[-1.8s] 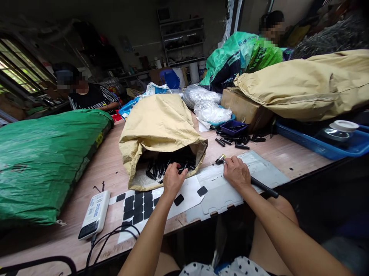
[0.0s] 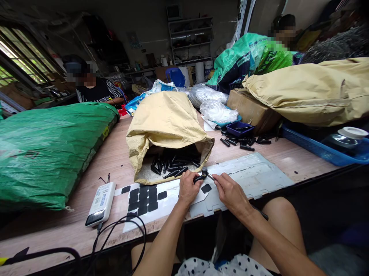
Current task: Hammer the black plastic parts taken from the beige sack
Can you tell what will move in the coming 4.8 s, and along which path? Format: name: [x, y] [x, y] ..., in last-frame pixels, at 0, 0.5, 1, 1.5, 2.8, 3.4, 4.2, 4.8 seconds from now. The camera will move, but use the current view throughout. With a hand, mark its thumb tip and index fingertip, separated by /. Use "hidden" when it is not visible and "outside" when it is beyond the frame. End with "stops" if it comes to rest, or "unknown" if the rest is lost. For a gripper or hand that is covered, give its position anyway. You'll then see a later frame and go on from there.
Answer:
small hammer with black handle: [232, 193] [237, 188] [244, 174] [245, 173] [244, 173] [245, 173] [244, 173] [237, 191]
bunch of black plastic parts: hidden hidden hidden hidden hidden [171, 173] [199, 178] [200, 178]
left hand: [200, 180]/[200, 178] [200, 181]/[200, 179] [199, 178]/[200, 177] [198, 176]/[201, 177] [217, 240]/[215, 241] [172, 175]/[171, 173] [201, 180]/[200, 177] [202, 181]/[201, 177]
right hand: [218, 180]/[212, 175] [221, 176]/[216, 171] [229, 166]/[228, 162] [226, 162]/[229, 163] [225, 162]/[229, 162] [226, 162]/[229, 162] [226, 163]/[229, 163] [218, 175]/[214, 171]

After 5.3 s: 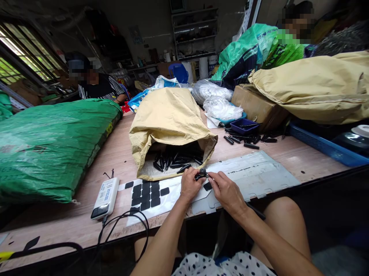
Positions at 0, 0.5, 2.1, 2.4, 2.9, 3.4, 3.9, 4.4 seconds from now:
small hammer with black handle: [230, 194] [253, 175] [251, 173] [251, 173] [251, 173] [251, 173] [239, 186] [232, 191]
bunch of black plastic parts: hidden hidden hidden hidden [192, 167] [202, 175] stops
left hand: [204, 178]/[203, 175] [203, 179]/[203, 176] [222, 244]/[221, 241] [194, 177]/[193, 175] [192, 171]/[192, 169] [203, 177]/[203, 174] stops
right hand: [212, 178]/[208, 173] [232, 164]/[232, 161] [232, 162]/[233, 161] [232, 162]/[233, 161] [232, 162]/[233, 161] [232, 162]/[233, 160] [221, 171]/[216, 168] [214, 177]/[209, 174]

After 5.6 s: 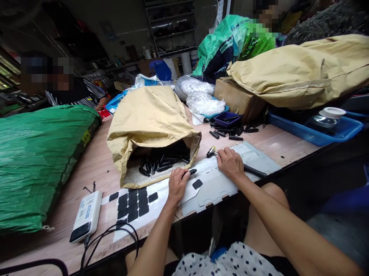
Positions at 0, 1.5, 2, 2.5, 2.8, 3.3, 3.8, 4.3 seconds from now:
small hammer with black handle: [236, 163] [237, 164] [237, 164] [237, 164] [237, 163] [237, 164] [228, 177] [222, 184]
bunch of black plastic parts: hidden hidden hidden [164, 171] [193, 172] stops
left hand: [189, 172]/[191, 173] [204, 210]/[206, 207] [180, 184]/[181, 186] [165, 172]/[164, 171] [193, 175]/[191, 172] stops
right hand: [218, 156]/[219, 154] [218, 156]/[219, 154] [218, 156]/[219, 155] [218, 156]/[219, 154] [218, 156]/[219, 154] [218, 156]/[219, 154] [210, 164]/[206, 161] [201, 174]/[197, 170]

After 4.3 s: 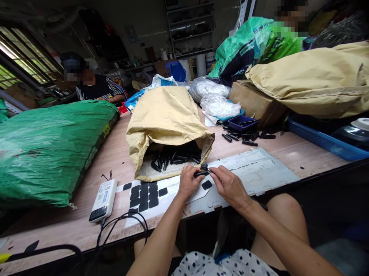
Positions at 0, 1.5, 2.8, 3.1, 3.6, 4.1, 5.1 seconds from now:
small hammer with black handle: [233, 187] [250, 171] stops
bunch of black plastic parts: hidden hidden hidden hidden [193, 158] [194, 171] [201, 175]
right hand: [212, 175]/[208, 171] [230, 161]/[231, 159] stops

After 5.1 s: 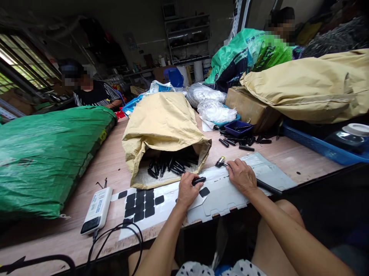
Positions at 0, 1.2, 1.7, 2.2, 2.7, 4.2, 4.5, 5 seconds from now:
small hammer with black handle: [248, 177] [230, 196] [247, 176] stops
left hand: [200, 183]/[200, 179] [200, 184]/[200, 181] [200, 185]/[200, 181] [199, 184]/[199, 180] [200, 184]/[200, 180] [223, 272]/[227, 258] [189, 190]/[193, 186] [175, 176]/[176, 173]
right hand: [229, 166]/[228, 164] [211, 182]/[206, 177] [228, 165]/[227, 162] stops

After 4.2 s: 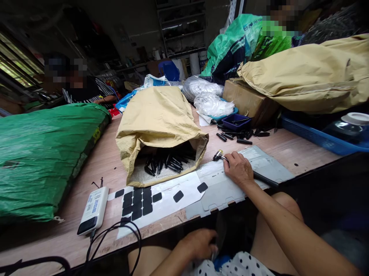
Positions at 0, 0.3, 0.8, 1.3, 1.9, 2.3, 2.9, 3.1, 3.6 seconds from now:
small hammer with black handle: [245, 169] [245, 170] [245, 170] [245, 169] [246, 170] [232, 188] [224, 193] [237, 185] [243, 170]
bunch of black plastic parts: hidden hidden [173, 170] [197, 176] [197, 175] [197, 176] [195, 177] [197, 176] [198, 175]
left hand: [222, 264]/[225, 250] [187, 186]/[190, 182] [172, 173]/[173, 169] [197, 178]/[197, 175] stops
right hand: [226, 160]/[226, 158] [226, 160]/[226, 158] [225, 160]/[226, 158] [225, 160]/[226, 158] [227, 159]/[225, 157] [213, 173]/[208, 169] [204, 180]/[199, 177] [217, 171]/[213, 167] [223, 162]/[221, 158]

